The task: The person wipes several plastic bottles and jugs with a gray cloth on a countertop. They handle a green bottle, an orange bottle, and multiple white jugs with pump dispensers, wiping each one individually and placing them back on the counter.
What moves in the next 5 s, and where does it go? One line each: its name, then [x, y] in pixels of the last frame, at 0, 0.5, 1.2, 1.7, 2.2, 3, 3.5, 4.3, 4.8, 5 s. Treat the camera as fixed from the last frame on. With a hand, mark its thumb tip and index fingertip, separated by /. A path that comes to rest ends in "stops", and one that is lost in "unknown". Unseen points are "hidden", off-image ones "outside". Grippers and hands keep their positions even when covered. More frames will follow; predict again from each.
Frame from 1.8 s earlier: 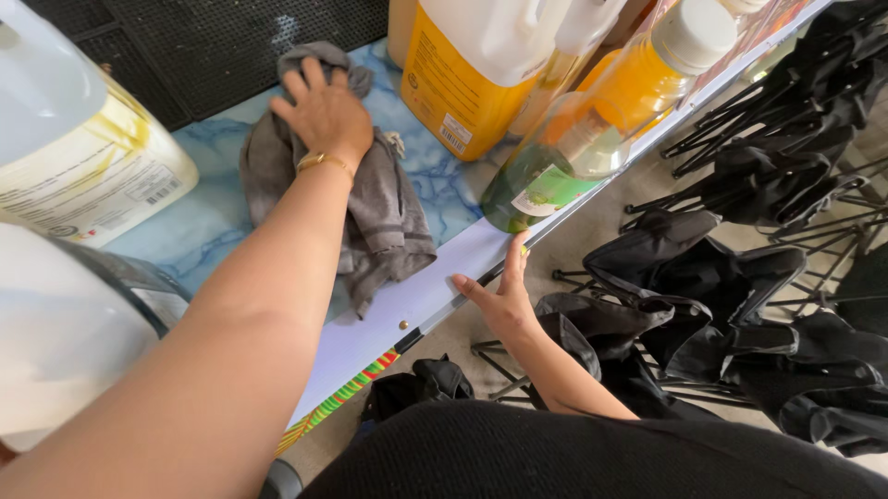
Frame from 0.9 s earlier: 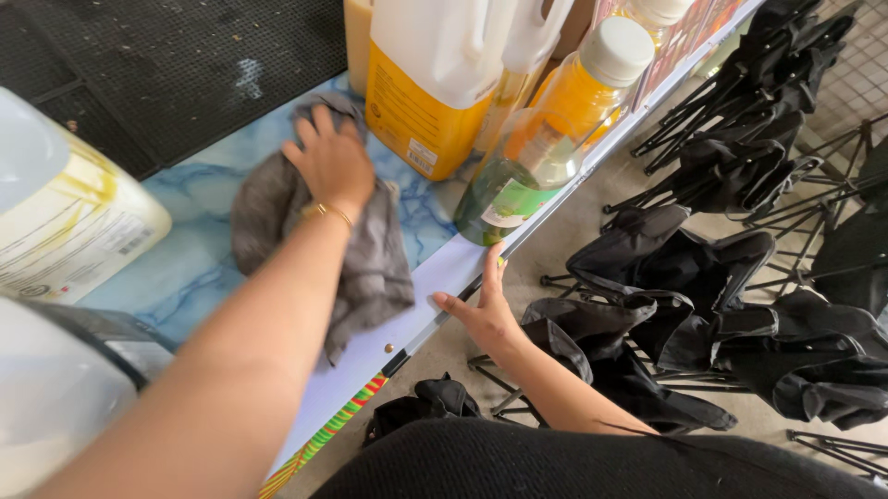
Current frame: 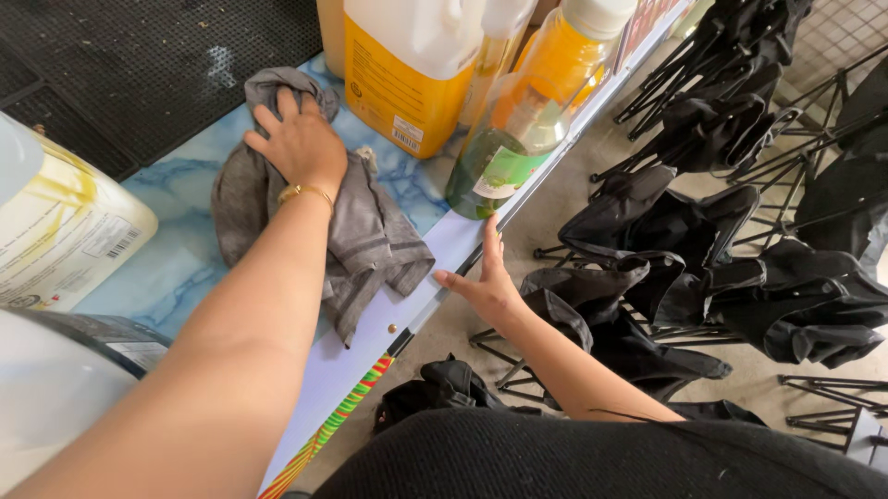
gray cloth: [333, 215] [405, 302] outside outside outside outside outside outside outside outside
green kiwi syrup bottle: [516, 136] [516, 136] [754, 267] [739, 393] [691, 462] [633, 400] [640, 396] [658, 480] [630, 463] [619, 453]
left hand: [317, 113]/[308, 89] [487, 266]/[485, 251] outside/[749, 498] outside outside outside/[723, 438] outside/[764, 488] outside [670, 429]/[536, 402] [685, 448]/[574, 401]
right hand: [435, 277]/[497, 214] [517, 173]/[599, 125] [860, 447]/outside outside outside outside/[785, 498] outside outside outside outside

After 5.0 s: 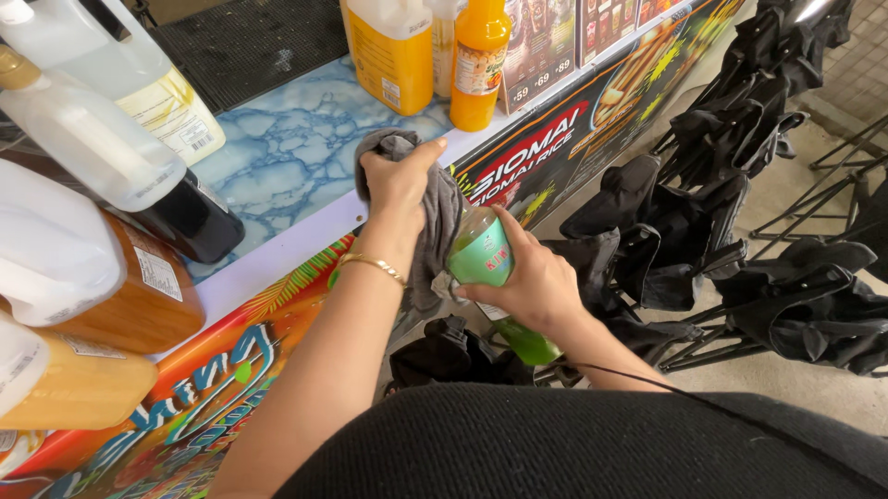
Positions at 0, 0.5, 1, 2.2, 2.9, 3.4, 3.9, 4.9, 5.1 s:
gray cloth: [430, 215] [420, 184] [409, 195] [416, 209] [409, 208] [409, 210] [407, 213] [407, 216] [406, 209]
green kiwi syrup bottle: [483, 252] [493, 267] [487, 267] [489, 270] [502, 261] stops
left hand: [438, 138]/[398, 140] [357, 110]/[429, 112] [377, 103]/[397, 99] [393, 119]/[408, 119] [410, 121]/[422, 120] [416, 123]/[423, 125] [411, 125]/[420, 123] [404, 127]/[407, 139] [396, 120]/[408, 134]
right hand: [460, 298]/[497, 208] [538, 259]/[466, 269] [495, 255]/[476, 247] [513, 250]/[471, 264] [548, 234]/[480, 253] [550, 238]/[481, 254] [544, 242]/[484, 253] [536, 246]/[487, 255] [539, 247]/[483, 262]

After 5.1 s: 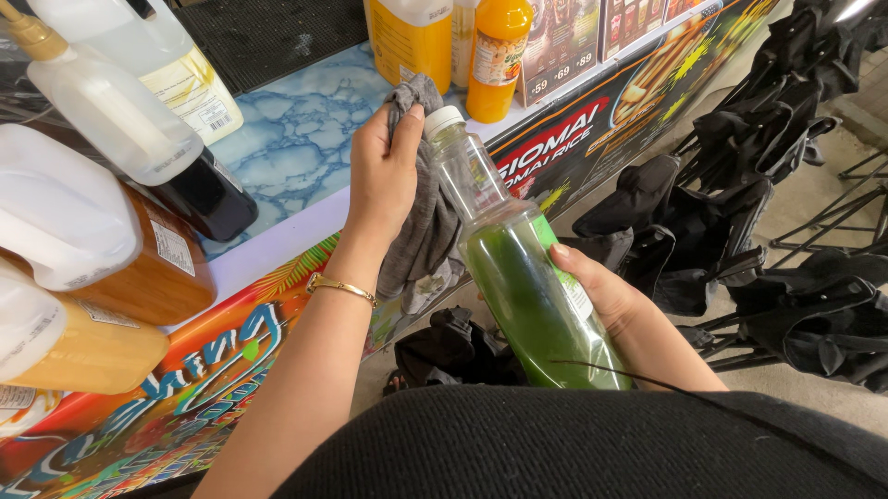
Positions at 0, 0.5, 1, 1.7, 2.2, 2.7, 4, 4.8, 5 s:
gray cloth: [423, 201] [423, 214] [409, 210] [473, 179] [456, 235] [420, 210] [454, 225] [428, 232] [438, 198]
green kiwi syrup bottle: [519, 261] [513, 263] [492, 263] [518, 191] [504, 205] [480, 215] [511, 175] [523, 175] [528, 182]
left hand: [419, 111]/[429, 126] [417, 119]/[429, 123] [397, 125]/[405, 101] [521, 187]/[529, 182] [513, 149]/[510, 141] [408, 72]/[455, 94] [535, 147]/[499, 117] [469, 157]/[455, 135] [454, 124]/[454, 112]
right hand: [555, 246]/[497, 259] [535, 252]/[497, 248] [482, 269]/[482, 223] [553, 125]/[508, 154] [533, 154]/[492, 175] [522, 155]/[459, 175] [533, 158]/[523, 139] [577, 149]/[508, 156] [582, 165]/[508, 166]

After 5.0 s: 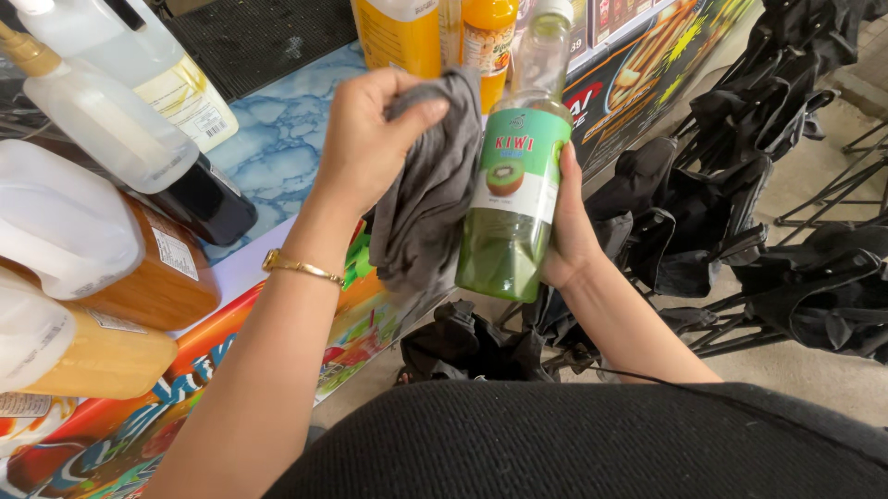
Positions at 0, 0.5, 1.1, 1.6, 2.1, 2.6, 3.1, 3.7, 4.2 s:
gray cloth: [427, 187] [518, 156] [522, 151] [497, 260] [475, 301] [387, 320] [349, 352] [330, 274] [395, 170]
green kiwi syrup bottle: [519, 166] [510, 174] [529, 180] [541, 163] [500, 132] [396, 164] [274, 157] [238, 118] [238, 118]
orange syrup bottle: [486, 39] [486, 39] [486, 39] [486, 39] [486, 39] [486, 39] [486, 39] [486, 39] [484, 2]
left hand: [439, 111]/[438, 100] [553, 199]/[564, 162] [568, 187]/[576, 154] [481, 192]/[484, 164] [420, 214]/[448, 215] [339, 252]/[337, 267] [308, 296]/[314, 308] [308, 216]/[320, 235] [353, 116]/[372, 125]
right hand: [572, 145]/[499, 152] [560, 156]/[509, 160] [574, 151]/[530, 145] [593, 140]/[525, 144] [498, 141]/[512, 121] [378, 211]/[404, 152] [273, 218]/[288, 137] [274, 166]/[287, 110] [485, 32]/[526, 19]

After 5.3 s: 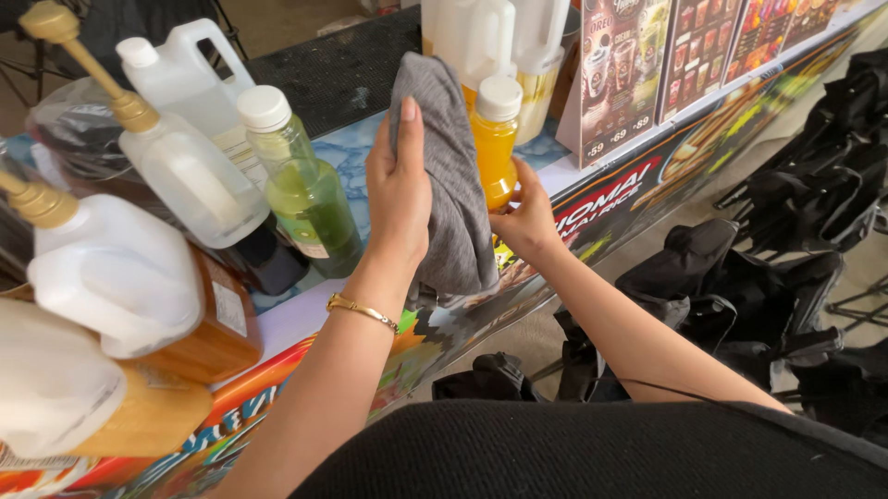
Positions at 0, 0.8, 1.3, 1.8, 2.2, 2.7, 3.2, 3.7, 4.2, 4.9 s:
gray cloth: [447, 187] [449, 199] [442, 214] [446, 193] [436, 198] [434, 185] [445, 195] [440, 197] [419, 202] [429, 185]
orange syrup bottle: [494, 159] [485, 196] [476, 179] [473, 200] [476, 192] [472, 190] [476, 184] [476, 190] [464, 195] [460, 165]
left hand: [409, 113]/[426, 102] [510, 100]/[497, 76] [436, 70]/[444, 77] [517, 84]/[502, 68] [493, 66]/[475, 64] [501, 70]/[475, 55] [466, 97]/[461, 84] [480, 66]/[462, 54] [478, 101]/[470, 80] [441, 81]/[442, 69]
right hand: [474, 212]/[500, 152] [481, 162]/[488, 102] [459, 162]/[476, 106] [461, 151]/[458, 127] [455, 156]/[479, 69] [465, 140]/[478, 70] [461, 153]/[473, 97] [468, 153]/[469, 87] [448, 158]/[470, 88] [445, 156]/[461, 88]

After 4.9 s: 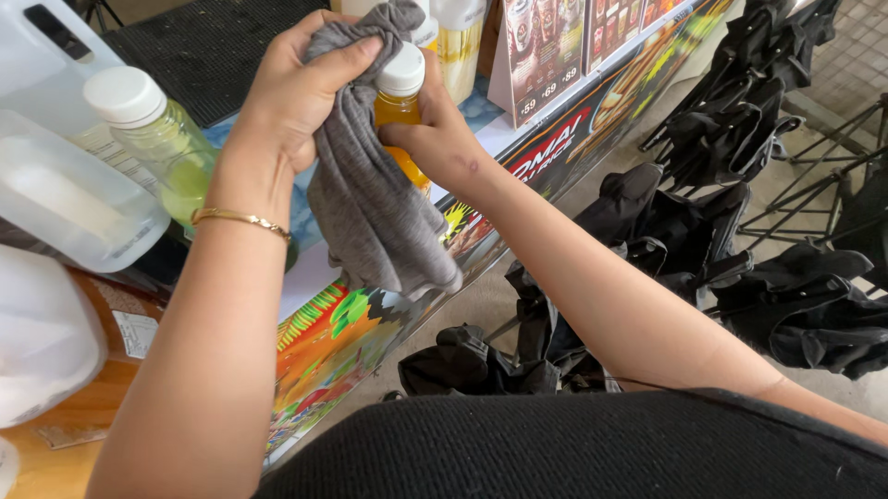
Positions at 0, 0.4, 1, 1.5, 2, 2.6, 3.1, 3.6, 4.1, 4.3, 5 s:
gray cloth: [372, 173] [357, 178] [375, 180] [400, 184] [407, 272] [448, 205] [415, 244] [459, 176] [435, 217] [418, 227] [399, 222]
orange syrup bottle: [405, 146] [407, 173] [414, 160] [432, 150] [434, 174] [560, 140] [493, 162] [558, 136] [508, 188] [491, 196] [482, 195]
left hand: [369, 49]/[369, 33] [423, 25]/[382, 4] [394, 70]/[385, 48] [416, 18]/[386, 0] [370, 172]/[374, 173] [555, 126]/[535, 97] [402, 145]/[404, 140] [557, 108]/[540, 100] [423, 136]/[417, 132] [398, 140]/[390, 146] [478, 138]/[462, 161]
right hand: [387, 136]/[396, 55] [388, 126]/[396, 35] [394, 134]/[400, 59] [407, 125]/[406, 59] [429, 150]/[448, 76] [595, 79]/[555, 64] [567, 91]/[554, 102] [579, 92]/[575, 110] [588, 183]/[566, 192] [575, 183]/[549, 189] [539, 156]/[521, 188]

